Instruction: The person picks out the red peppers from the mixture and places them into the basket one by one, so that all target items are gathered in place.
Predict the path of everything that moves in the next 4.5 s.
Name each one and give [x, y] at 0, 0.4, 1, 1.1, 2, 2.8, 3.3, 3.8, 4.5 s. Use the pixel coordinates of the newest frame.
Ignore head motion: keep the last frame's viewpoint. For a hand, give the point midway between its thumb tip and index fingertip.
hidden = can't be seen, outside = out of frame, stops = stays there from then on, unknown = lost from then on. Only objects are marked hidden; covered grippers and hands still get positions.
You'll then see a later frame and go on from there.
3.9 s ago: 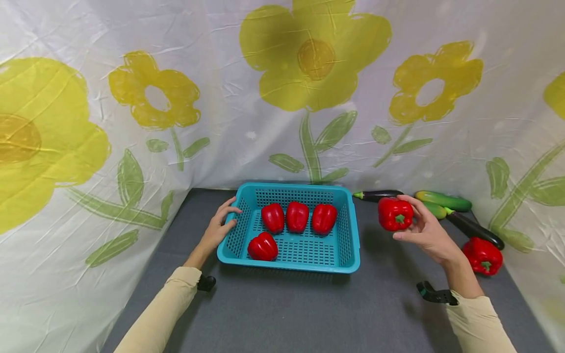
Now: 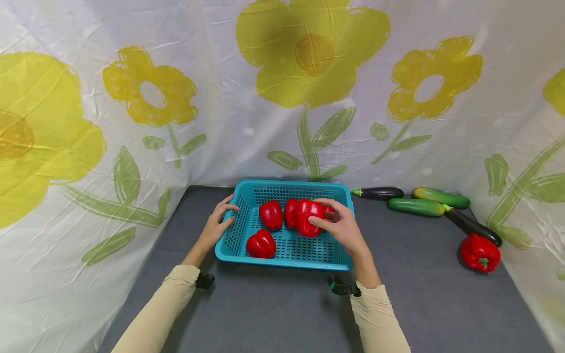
red bell pepper: [310, 218] [302, 221] [295, 228] [294, 228] [289, 236] [290, 241] [290, 240] [296, 243] [296, 243]
right hand: [303, 209] [296, 212] [286, 216] [285, 216] [281, 224] [282, 230] [281, 230] [285, 223] [295, 215]

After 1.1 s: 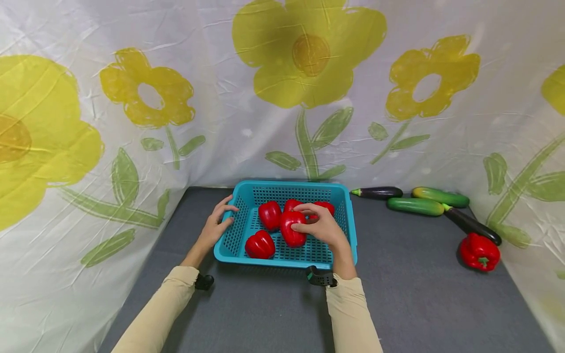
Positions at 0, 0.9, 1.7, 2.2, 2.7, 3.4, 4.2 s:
red bell pepper: [293, 228] [288, 236] [289, 241] [289, 241] [295, 244] stops
right hand: [284, 217] [280, 225] [281, 230] [280, 230] [284, 223] [293, 215] [304, 209]

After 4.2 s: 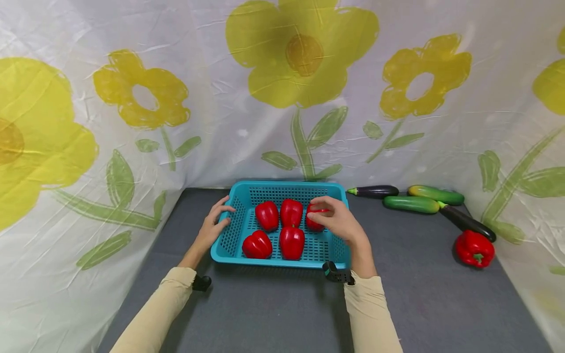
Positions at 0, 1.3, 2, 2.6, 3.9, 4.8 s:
right hand: [300, 208] [343, 217] [375, 228] [408, 234] [465, 227] [463, 233]

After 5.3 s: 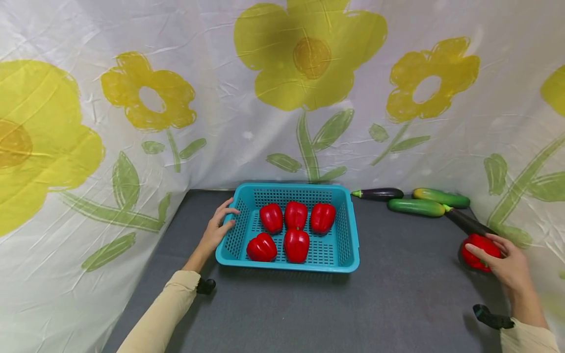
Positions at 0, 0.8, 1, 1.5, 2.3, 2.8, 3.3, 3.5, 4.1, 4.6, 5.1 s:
red bell pepper: [480, 252] [475, 248] [472, 246] [453, 238] [426, 230] [418, 228] [412, 228] [408, 229] [399, 223] [389, 223] [383, 223]
right hand: [462, 237] [454, 238] [451, 236] [438, 228] [419, 227] [410, 220] [409, 219] [406, 220] [395, 218] [386, 220] [375, 217]

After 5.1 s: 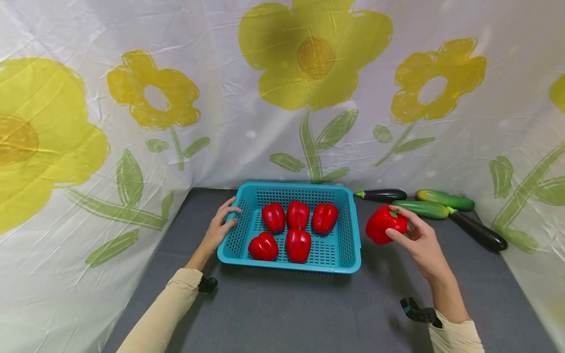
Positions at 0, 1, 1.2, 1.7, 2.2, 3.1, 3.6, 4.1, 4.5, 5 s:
red bell pepper: [386, 225] [355, 227] [352, 228] [342, 226] [330, 227] [329, 231] [331, 236] [332, 238] [334, 239] hidden
right hand: [378, 218] [347, 222] [342, 223] [331, 219] [320, 218] [319, 220] [322, 224] stops

